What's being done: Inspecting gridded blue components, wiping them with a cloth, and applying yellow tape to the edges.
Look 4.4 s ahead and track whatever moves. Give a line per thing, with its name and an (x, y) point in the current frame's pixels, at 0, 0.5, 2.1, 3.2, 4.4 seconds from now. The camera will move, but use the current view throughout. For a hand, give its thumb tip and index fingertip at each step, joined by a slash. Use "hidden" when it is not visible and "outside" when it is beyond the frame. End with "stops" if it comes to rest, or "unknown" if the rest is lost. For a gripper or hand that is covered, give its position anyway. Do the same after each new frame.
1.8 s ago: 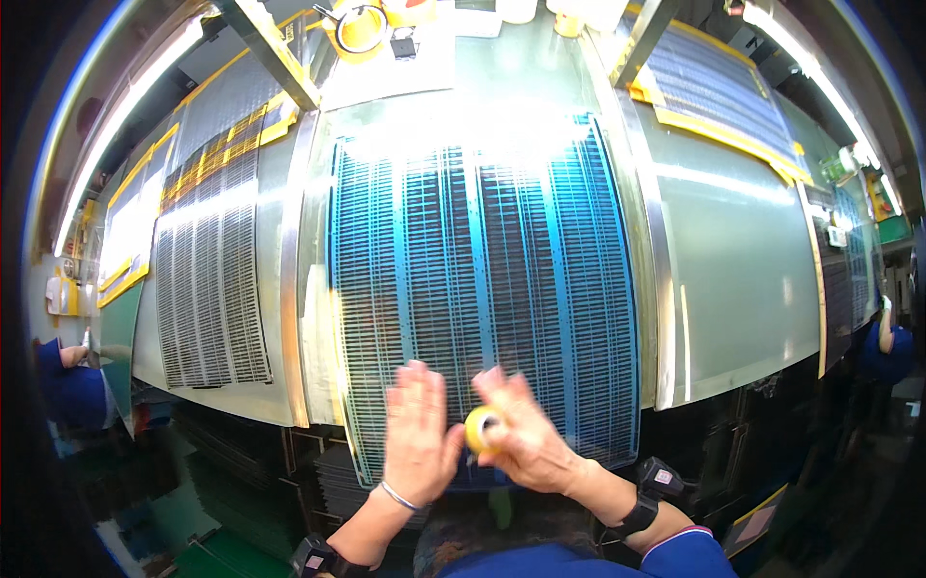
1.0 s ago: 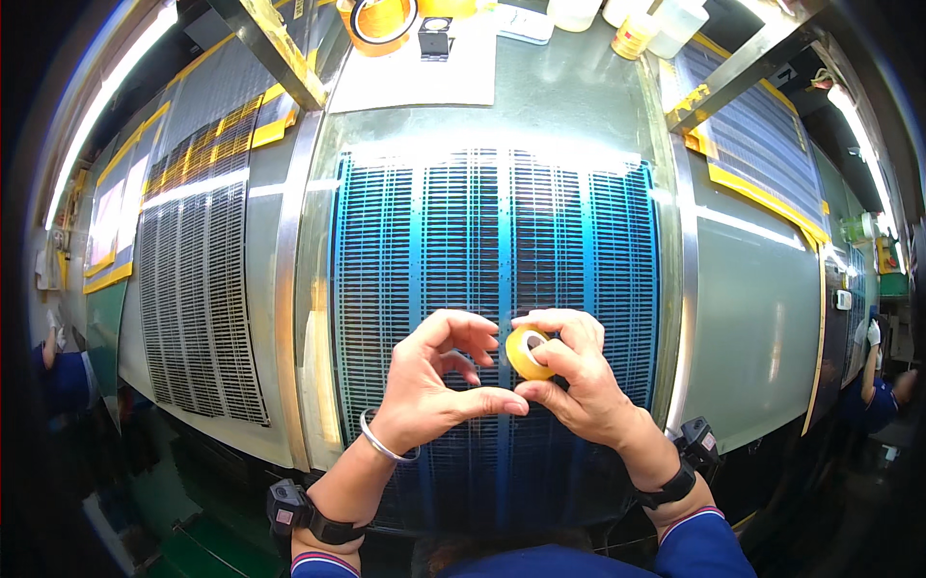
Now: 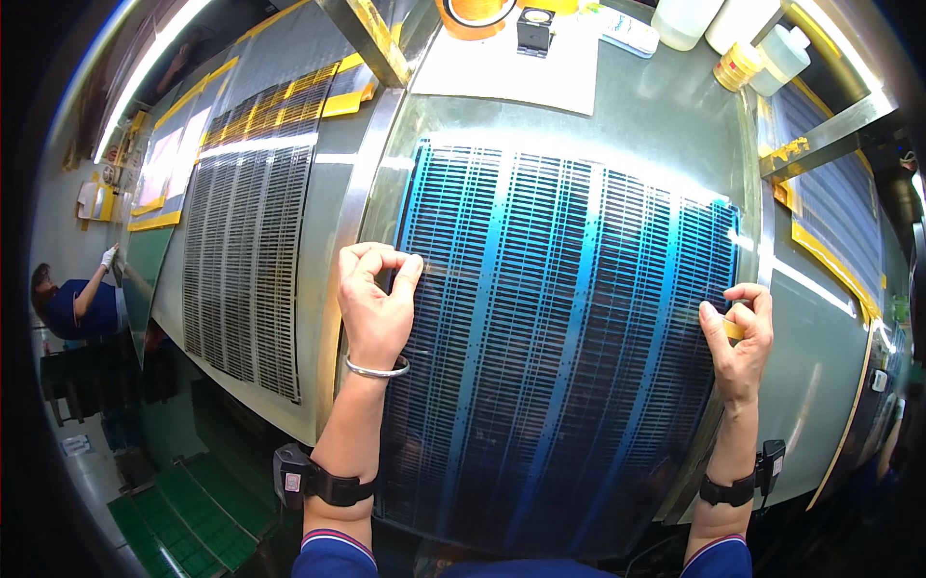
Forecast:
small yellowish tape roll: (735, 327) (725, 335) (716, 336) (706, 367) (558, 462)
left hand: (419, 263)/(410, 266) (412, 270)/(404, 269) (647, 375)/(652, 306) (682, 306)/(672, 305) (532, 475)/(527, 462)
right hand: (702, 313)/(719, 334) (698, 318)/(712, 330) (704, 317)/(711, 331) (700, 365)/(703, 371) (531, 496)/(557, 475)

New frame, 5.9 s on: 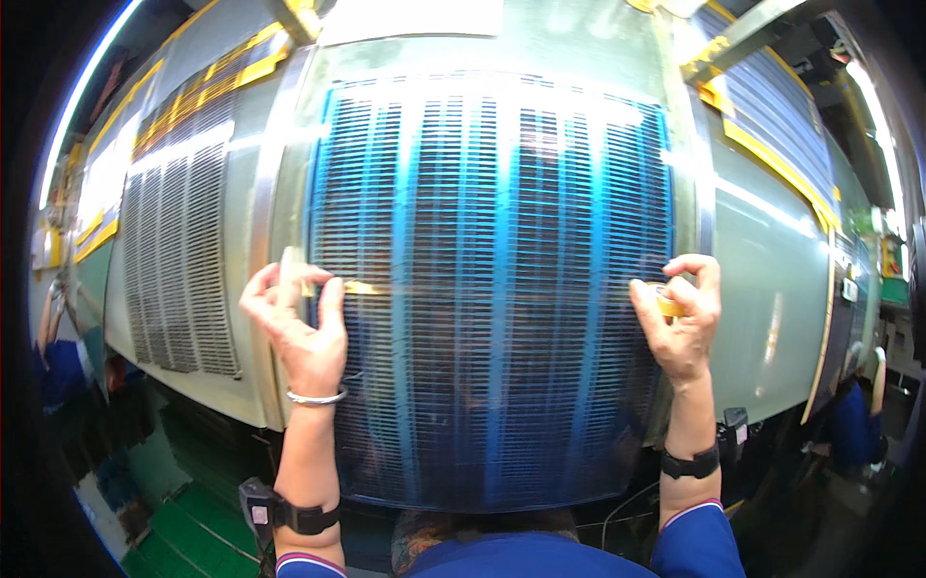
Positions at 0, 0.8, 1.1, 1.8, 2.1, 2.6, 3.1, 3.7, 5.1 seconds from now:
small yellowish tape roll: (667, 302) (656, 304) (655, 304) (651, 307) (648, 308) (644, 361) (652, 344) (526, 438) (657, 355)
left hand: (332, 283)/(309, 264) (309, 281)/(248, 228) (333, 299)/(334, 255) (608, 292)/(601, 279) (616, 286)/(598, 282) (623, 282)/(606, 279) (311, 336)/(291, 298) (484, 451)/(487, 440) (335, 333)/(285, 292)
right hand: (634, 290)/(655, 301) (634, 288)/(647, 301) (631, 288)/(643, 297) (632, 309)/(642, 304) (630, 310)/(641, 306) (632, 354)/(643, 357) (622, 353)/(642, 344) (502, 486)/(526, 448) (625, 344)/(651, 360)

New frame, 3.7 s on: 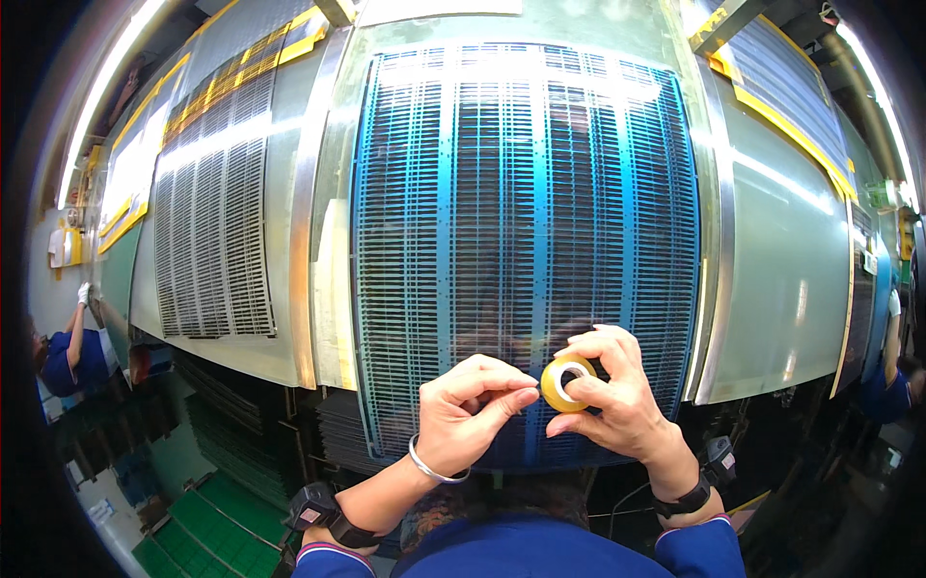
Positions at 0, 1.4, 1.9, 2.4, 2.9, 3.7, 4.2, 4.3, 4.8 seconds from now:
small yellowish tape roll: (569, 383) (691, 303) (676, 308) (672, 310) (667, 318) (773, 265) stops
left hand: (528, 396)/(531, 384) (375, 289)/(328, 245) (374, 300)/(383, 257) (647, 330)/(652, 300) (638, 291)/(624, 290) (489, 275)/(473, 215) (405, 230)/(366, 186) (411, 223)/(374, 177) (454, 119)/(428, 78)
right hand: (545, 436)/(569, 395) (660, 293)/(686, 309) (654, 295)/(665, 307) (652, 301)/(663, 308) (651, 313)/(662, 316) (645, 285)/(672, 238) (666, 218)/(689, 185) (643, 218)/(669, 180) (593, 102)/(597, 71)

